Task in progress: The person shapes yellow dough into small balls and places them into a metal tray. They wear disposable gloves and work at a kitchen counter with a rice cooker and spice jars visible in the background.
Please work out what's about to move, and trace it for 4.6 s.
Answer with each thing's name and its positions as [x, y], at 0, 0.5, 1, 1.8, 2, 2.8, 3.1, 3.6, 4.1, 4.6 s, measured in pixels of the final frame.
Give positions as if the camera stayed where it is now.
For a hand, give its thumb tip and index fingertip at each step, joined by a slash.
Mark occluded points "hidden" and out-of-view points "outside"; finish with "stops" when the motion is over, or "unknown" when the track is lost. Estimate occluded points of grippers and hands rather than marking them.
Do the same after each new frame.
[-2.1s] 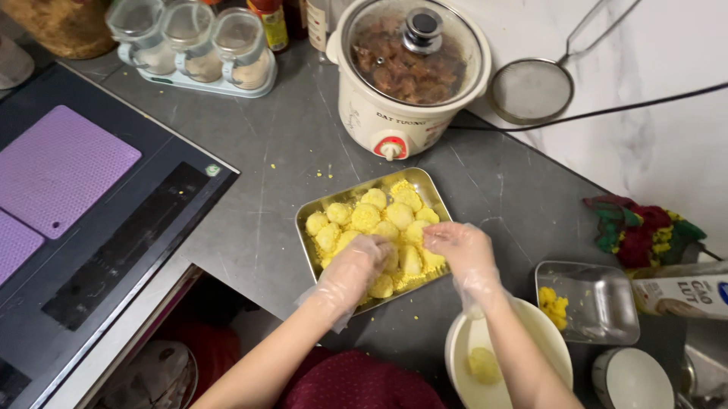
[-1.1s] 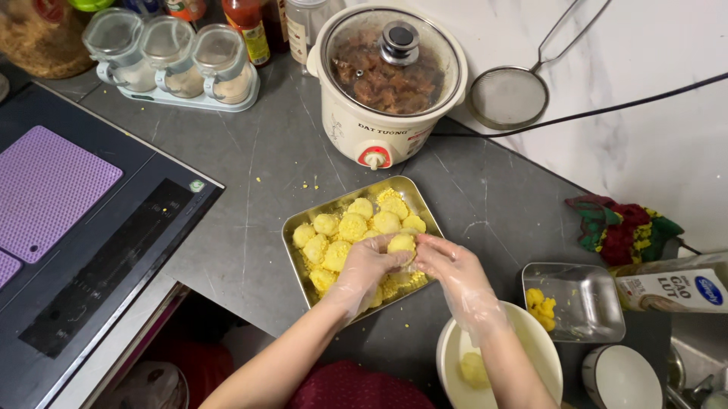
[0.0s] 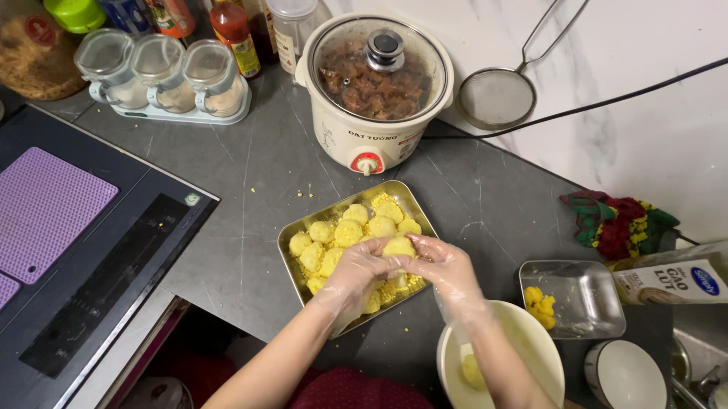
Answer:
yellow dough ball: [398, 250] [387, 242] [394, 251] [409, 247] [420, 260] [395, 259] [399, 263] [399, 263] [399, 269] [420, 263]
left hand: [413, 260]/[402, 244] [412, 255]/[396, 235] [403, 230]/[399, 234] [413, 253]/[404, 236] [398, 242]/[388, 224] [394, 261]/[387, 247] [408, 258]/[401, 252] [414, 273]/[402, 252] [414, 276]/[403, 258] [368, 258]/[359, 240]
right hand: [392, 264]/[407, 239] [405, 260]/[413, 239] [404, 256]/[412, 237] [409, 253]/[418, 241] [421, 265]/[426, 250] [401, 261]/[403, 245] [395, 264]/[403, 252] [411, 269]/[412, 259] [395, 273]/[405, 258] [405, 253]/[410, 233]

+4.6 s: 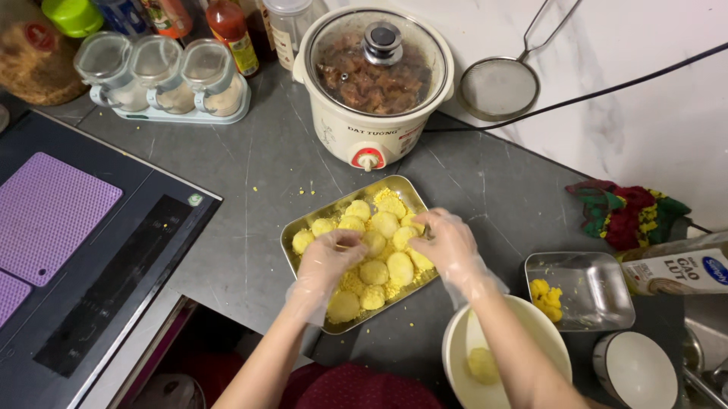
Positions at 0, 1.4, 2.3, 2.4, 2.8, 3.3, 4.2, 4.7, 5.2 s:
yellow dough ball: [373, 297] [373, 297] [363, 279] [356, 277] [364, 287] [342, 278] hidden hidden hidden
yellow dough ball: [400, 268] [400, 268] hidden hidden hidden hidden [378, 265] [375, 257] [369, 260]
left hand: [368, 253]/[359, 236] [336, 248]/[328, 234] [367, 288]/[353, 271] [369, 285]/[357, 273] [369, 283]/[362, 275] [348, 284]/[335, 269] [360, 250]/[368, 254] [366, 252]/[371, 260] [375, 256]/[371, 251]
right hand: [407, 247]/[411, 227] [404, 245]/[408, 237] [357, 298]/[367, 265] [353, 300]/[362, 263] [365, 285]/[371, 271] [367, 290]/[366, 263] [372, 267]/[377, 253] stops

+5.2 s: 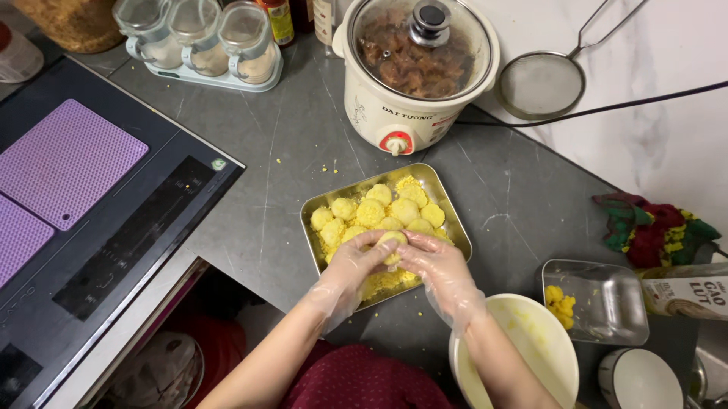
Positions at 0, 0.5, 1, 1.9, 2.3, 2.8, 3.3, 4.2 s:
yellow dough ball: [391, 244] [389, 275] hidden hidden hidden hidden hidden hidden
left hand: [400, 241]/[394, 235] [358, 292]/[353, 270] [360, 300]/[375, 253] [328, 248]/[322, 231] [326, 247]/[319, 227] [341, 240]/[343, 235] [348, 249]/[344, 242] [336, 246]/[338, 240]
right hand: [395, 250]/[403, 236] [393, 276]/[396, 263] [371, 272]/[376, 255] [341, 272]/[347, 258] [333, 259]/[342, 245] [347, 263]/[358, 246] [341, 265]/[354, 255] [335, 263]/[347, 251]

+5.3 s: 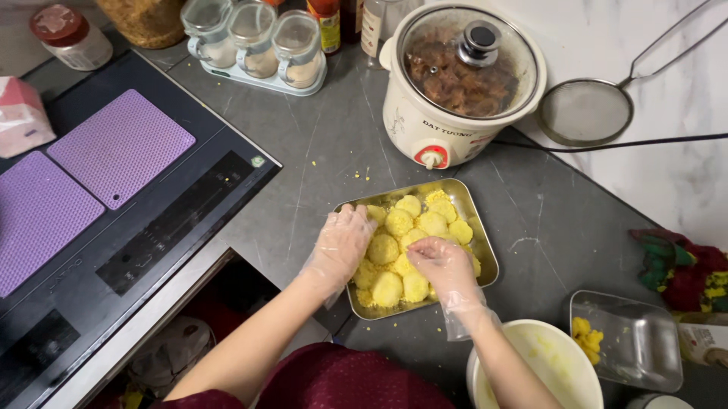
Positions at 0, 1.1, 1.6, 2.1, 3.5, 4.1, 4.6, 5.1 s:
yellow dough ball: [383, 249] [391, 245] [397, 240] [394, 253] [439, 248] hidden hidden hidden
yellow dough ball: hidden hidden hidden hidden hidden [388, 244] [348, 226] [377, 238]
left hand: [360, 230]/[365, 231] [399, 246]/[390, 235] [414, 245]/[398, 225] [398, 266]/[395, 227] [386, 261]/[383, 232] [402, 237]/[390, 223] [359, 223]/[348, 210] [369, 218]/[377, 220]
right hand: [408, 255]/[410, 247] [404, 235]/[402, 232] [396, 237]/[400, 234] [397, 256]/[403, 237] [447, 239]/[447, 233] [410, 231]/[406, 220] [387, 270]/[389, 260] [384, 244]/[388, 234]

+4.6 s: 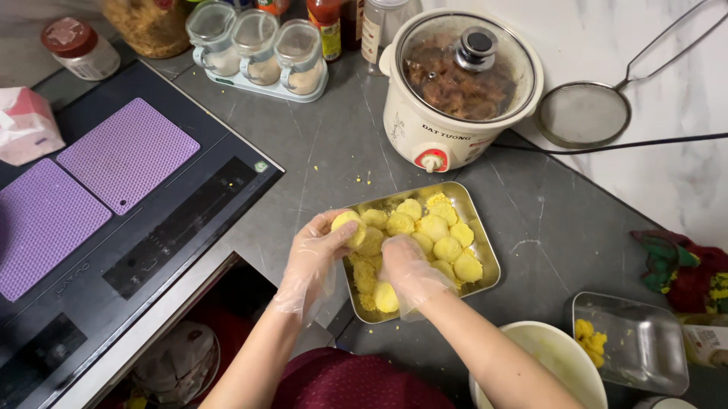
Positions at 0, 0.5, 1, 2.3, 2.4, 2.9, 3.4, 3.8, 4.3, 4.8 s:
yellow dough ball: [348, 228] [377, 240] [400, 251] hidden hidden hidden hidden hidden hidden hidden
yellow dough ball: hidden hidden hidden hidden [382, 225] [414, 247] [409, 248] [374, 238] [385, 230] hidden
left hand: [359, 225]/[349, 213] [369, 220]/[377, 222] [407, 244]/[400, 232] [356, 225]/[356, 222] [393, 241]/[387, 218] [417, 244]/[410, 231] [383, 218]/[376, 211] [365, 236]/[364, 221] [360, 227]/[358, 216] [386, 260]/[392, 256]
right hand: [388, 273]/[390, 262] [384, 245]/[388, 235] [403, 236]/[405, 231] [427, 228]/[427, 218] [411, 233]/[414, 220] [424, 235]/[420, 235] [402, 245]/[412, 236] [378, 254]/[375, 234] [374, 226]/[401, 212] [434, 247]/[452, 234]

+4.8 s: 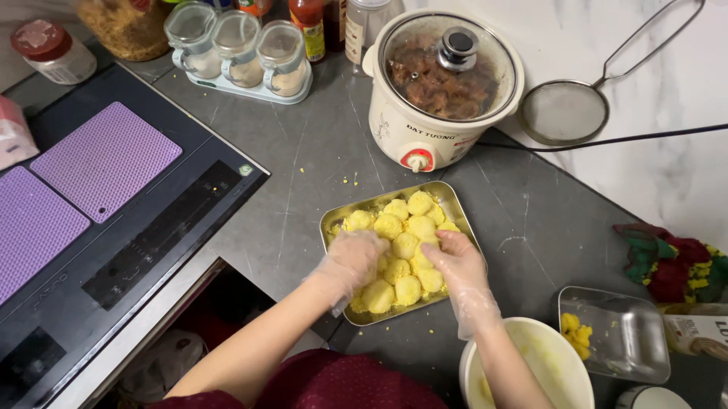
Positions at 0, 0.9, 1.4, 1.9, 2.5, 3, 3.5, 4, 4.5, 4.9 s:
lump of yellow dough: hidden hidden hidden hidden hidden hidden [537, 361] [537, 361] [524, 349] [552, 357]
left hand: [375, 261]/[381, 257] [350, 291]/[364, 276] [375, 239]/[379, 231] [348, 236]/[355, 231] [332, 234]/[340, 226] [348, 243]/[346, 240] [368, 238]/[405, 246] [386, 286]/[382, 245] [475, 327]/[430, 297] [538, 341]/[521, 318]
right hand: [421, 247]/[438, 233] [412, 267]/[412, 252] [422, 263]/[421, 251] [365, 308]/[350, 285] [352, 256]/[356, 236] [370, 264]/[369, 254] [386, 283]/[376, 246] [409, 308]/[392, 261] [516, 362]/[519, 333] [552, 353]/[549, 347]

